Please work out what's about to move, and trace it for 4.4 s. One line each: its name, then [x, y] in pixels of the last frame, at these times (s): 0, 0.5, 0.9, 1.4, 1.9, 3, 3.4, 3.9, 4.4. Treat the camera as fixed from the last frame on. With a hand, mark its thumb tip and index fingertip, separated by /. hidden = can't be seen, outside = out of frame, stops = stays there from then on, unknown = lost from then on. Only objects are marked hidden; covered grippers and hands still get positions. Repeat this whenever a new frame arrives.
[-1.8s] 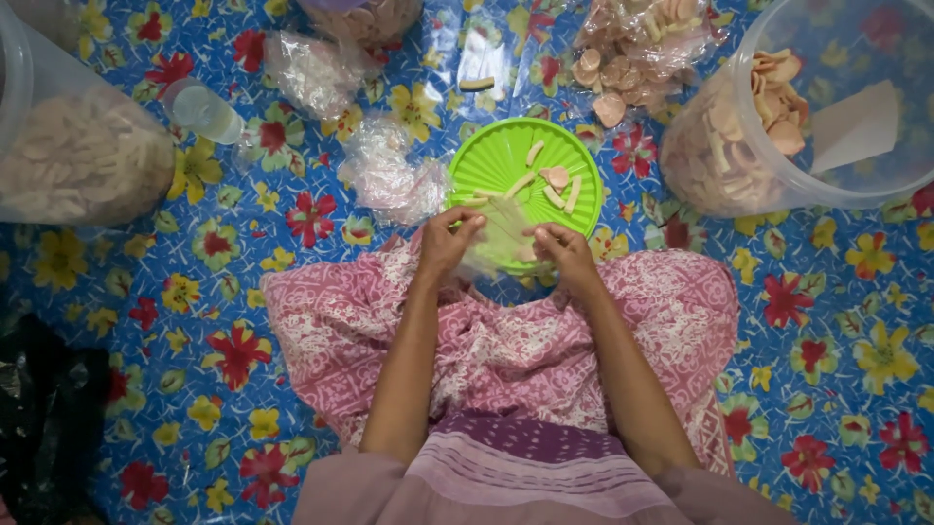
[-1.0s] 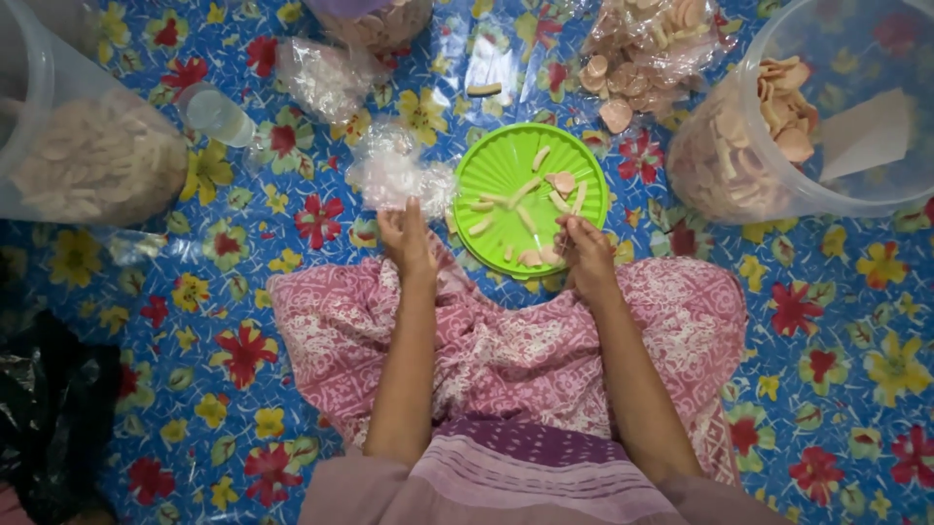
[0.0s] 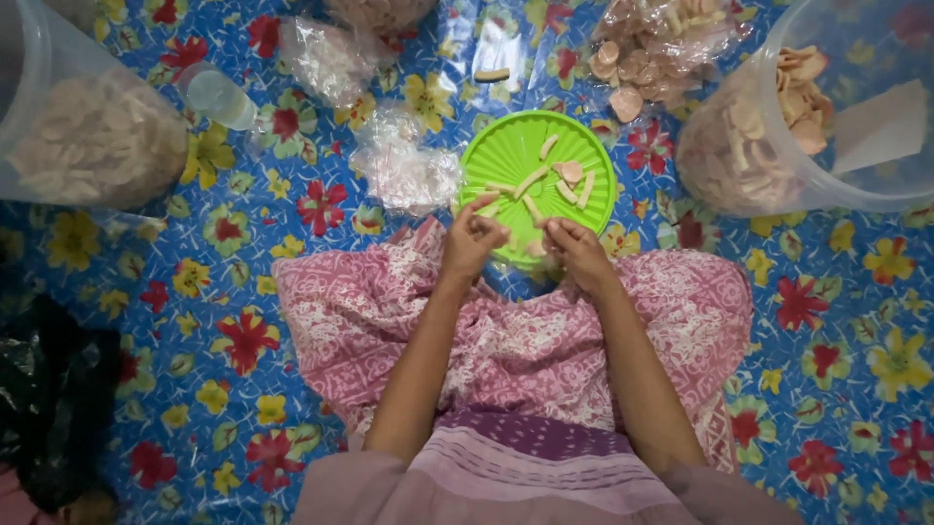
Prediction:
small clear plastic bag: [525, 236] [516, 240] [525, 254] [530, 242] [525, 248] [525, 238] [495, 214] [507, 230] [517, 236]
pale cracker stick: [587, 190] [587, 190] [587, 190] [587, 190] [587, 190] [587, 190] [587, 190] [582, 202] [540, 230]
left hand: [507, 233]/[487, 195] [497, 220]/[480, 198] [533, 248]/[526, 240] [519, 232]/[513, 232] [517, 245]/[509, 234] [516, 232]/[505, 212] [481, 212]/[465, 197] [507, 226]/[494, 207] [516, 239]/[509, 217]
right hand: [551, 225]/[544, 226] [540, 234]/[542, 233] [527, 247]/[529, 246] [540, 235]/[552, 231] [543, 247]/[534, 243] [559, 231]/[553, 217] [575, 214]/[596, 194] [589, 218]/[587, 200] [559, 236]/[552, 228]

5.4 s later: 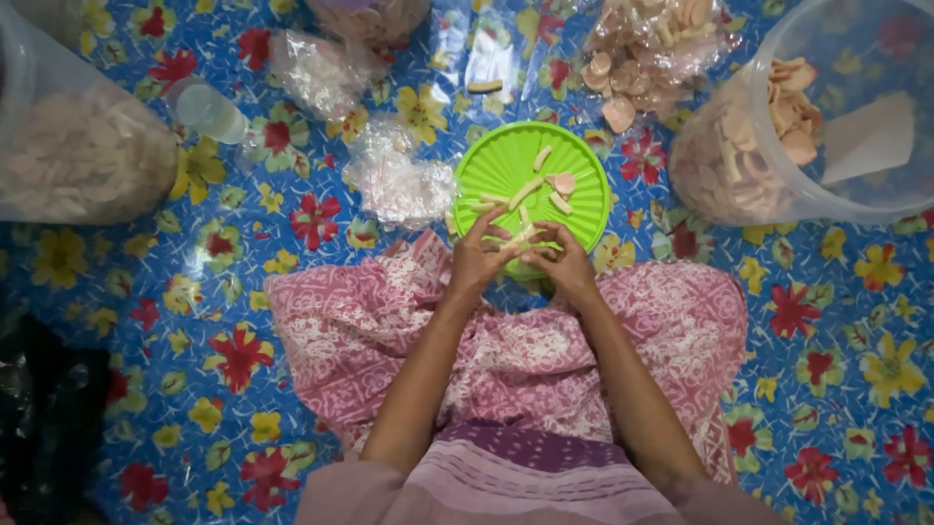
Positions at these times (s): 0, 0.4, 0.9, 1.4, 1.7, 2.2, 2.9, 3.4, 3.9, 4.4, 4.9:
short pale cracker stick: [560, 203] [560, 203] [560, 203] [560, 203] [564, 205] [543, 227] [533, 234] hidden hidden hidden hidden
left hand: [518, 252]/[500, 203] [518, 249]/[497, 202] [503, 236]/[491, 205] [509, 243]/[485, 203] [501, 234]/[480, 202] [505, 231]/[492, 207] [524, 251]/[508, 217] [514, 242]/[506, 229] [514, 232]/[508, 223] [522, 244]/[508, 216] [514, 242]/[508, 225]
right hand: [525, 260]/[540, 223] [532, 249]/[542, 225] [537, 254]/[542, 232] [537, 258]/[542, 224] [572, 220]/[575, 202] [555, 240]/[554, 228] [551, 242]/[546, 230] [544, 245]/[538, 235] [536, 247]/[531, 240] [540, 237]/[540, 232] [546, 230]/[543, 230]

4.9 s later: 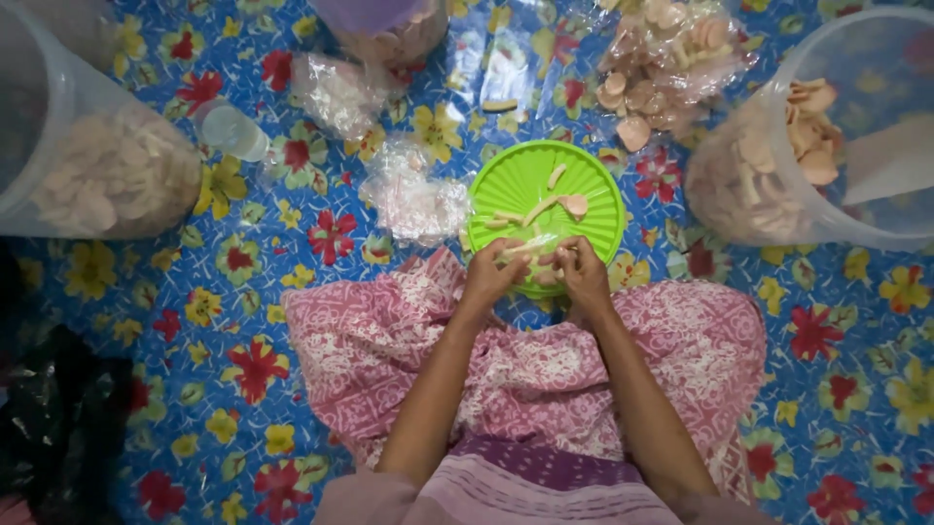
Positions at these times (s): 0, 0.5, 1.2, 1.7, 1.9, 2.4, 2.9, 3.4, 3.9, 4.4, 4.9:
small clear plastic bag: [536, 252] [506, 231] [513, 233] [517, 240] [521, 240] [534, 251] [539, 259] [549, 263] [543, 267] [532, 270] [534, 275]
long curved cracker stick: [541, 209] [541, 209] [558, 216] [557, 237] [559, 241] [552, 250] [545, 254] hidden hidden hidden hidden
left hand: [527, 260]/[522, 243] [506, 239]/[497, 226] [506, 235]/[496, 223] [508, 237]/[499, 225] [513, 239]/[504, 227] [521, 245]/[513, 230] [522, 246]/[525, 241] [539, 272]/[539, 251] [540, 263]/[538, 256] [535, 253]/[534, 251] [542, 263]/[534, 246]
right hand: [559, 249]/[557, 249] [564, 222]/[560, 216] [570, 234]/[567, 219] [576, 250]/[570, 240] [575, 253]/[567, 243] [572, 257]/[563, 247] [568, 256]/[562, 266] [582, 248]/[577, 241] [569, 248]/[577, 240] [543, 274]/[545, 260] [544, 269]/[548, 259]

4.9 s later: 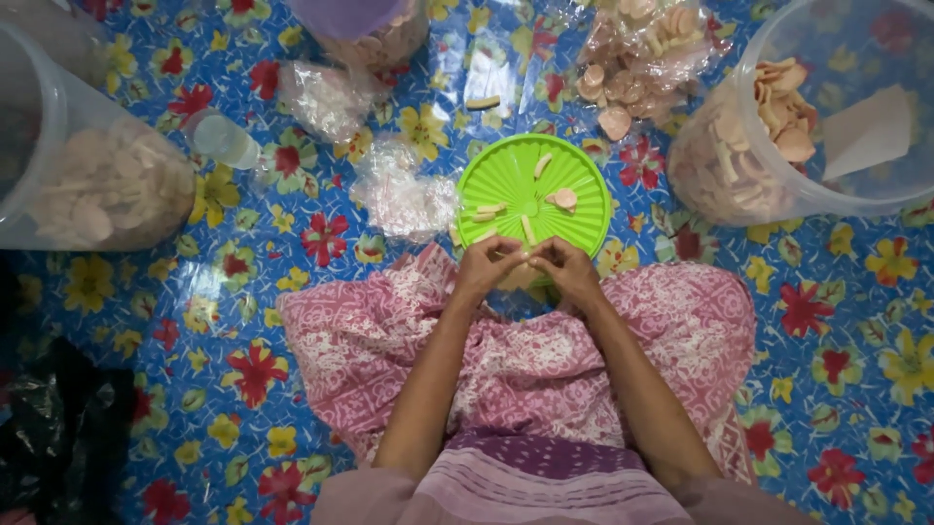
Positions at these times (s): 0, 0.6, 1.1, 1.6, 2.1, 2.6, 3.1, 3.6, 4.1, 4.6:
small clear plastic bag: [521, 271] [519, 268] [631, 33] [638, 5] [638, 5] [638, 5] [638, 5] [638, 5] [638, 5] hidden
small clear plastic bag: hidden hidden hidden hidden [387, 201] [400, 197] [519, 263] stops
left hand: [526, 259]/[518, 243] [511, 236]/[515, 253] [492, 224]/[496, 217] [498, 231]/[505, 230] [379, 216]/[364, 197] [402, 204]/[395, 202] [523, 272]/[522, 238] [504, 247]/[503, 232] [520, 252]/[518, 244] [520, 248]/[517, 244]
right hand: [529, 265]/[533, 255] [528, 262]/[530, 263] [683, 50]/[665, 53] [564, 232]/[560, 220] [557, 241]/[556, 233] [553, 239]/[551, 230] [534, 248]/[535, 232] [549, 246]/[547, 238] [534, 255]/[535, 251] [532, 253]/[539, 250]

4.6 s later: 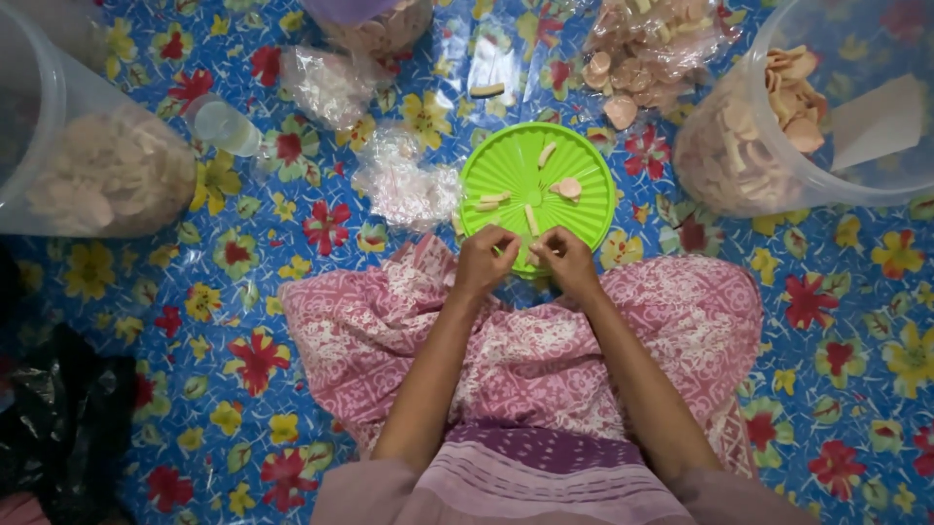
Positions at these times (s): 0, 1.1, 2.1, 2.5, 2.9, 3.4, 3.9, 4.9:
small clear plastic bag: [524, 254] [528, 254] [526, 249] [529, 251] [530, 249] [514, 228] [476, 214] [523, 244]
pale cracker stick: [531, 220] [531, 220] [538, 234] [529, 243] [514, 238] [494, 231] [463, 225] hidden
pale cracker stick: [495, 197] [495, 197] [495, 197] [495, 197] [495, 197] [495, 197] [499, 213] [536, 238]
left hand: [520, 244]/[517, 240] [533, 257]/[527, 235] [517, 242]/[509, 224] [527, 253]/[522, 232] [529, 254]/[526, 230] [509, 235]/[497, 212] [476, 221]/[454, 199] [518, 245]/[512, 224]
right hand: [533, 249]/[540, 246] [545, 258]/[532, 249] [552, 245]/[546, 233] [548, 242]/[543, 236] [537, 250]/[541, 236] [538, 219]/[536, 217] [513, 218]/[509, 207] [543, 249]/[545, 235]

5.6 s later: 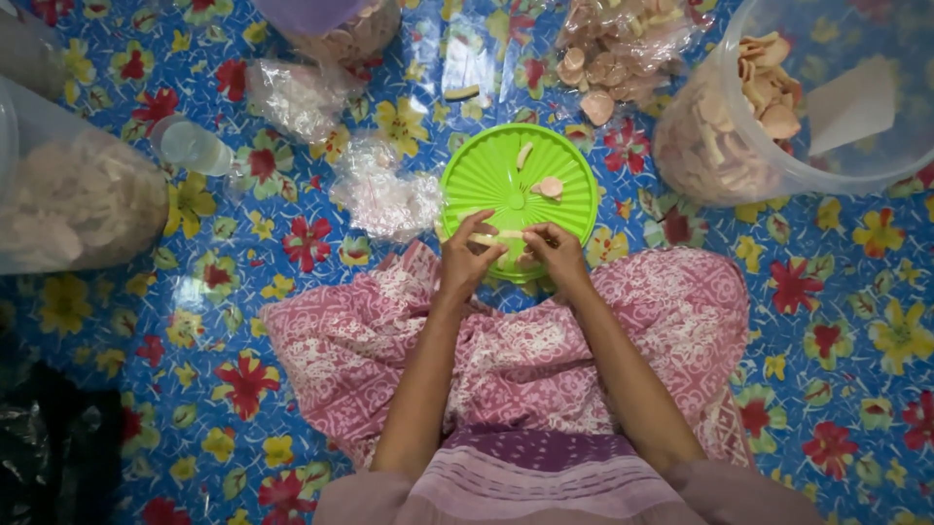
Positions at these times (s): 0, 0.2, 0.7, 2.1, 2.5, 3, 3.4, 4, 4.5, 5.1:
small clear plastic bag: [506, 245] [506, 246] [507, 243] [506, 248] [499, 246] [476, 231] [467, 230] [501, 249] [505, 253] [505, 257]
left hand: [508, 251]/[494, 212] [509, 253]/[497, 215] [500, 242]/[484, 197] [511, 251]/[497, 226] [505, 245]/[497, 230] [467, 220]/[460, 216] [452, 220]/[446, 218] [489, 233]/[483, 229] [498, 240]/[492, 232] [500, 238]/[495, 232]
right hand: [525, 236]/[526, 231] [520, 242]/[523, 235] [516, 241]/[525, 227] [530, 233]/[532, 232] [514, 242]/[529, 224] [502, 218]/[505, 201] [489, 235]/[476, 217] [523, 239]/[524, 229] [519, 247]/[516, 239] [510, 255]/[513, 235]

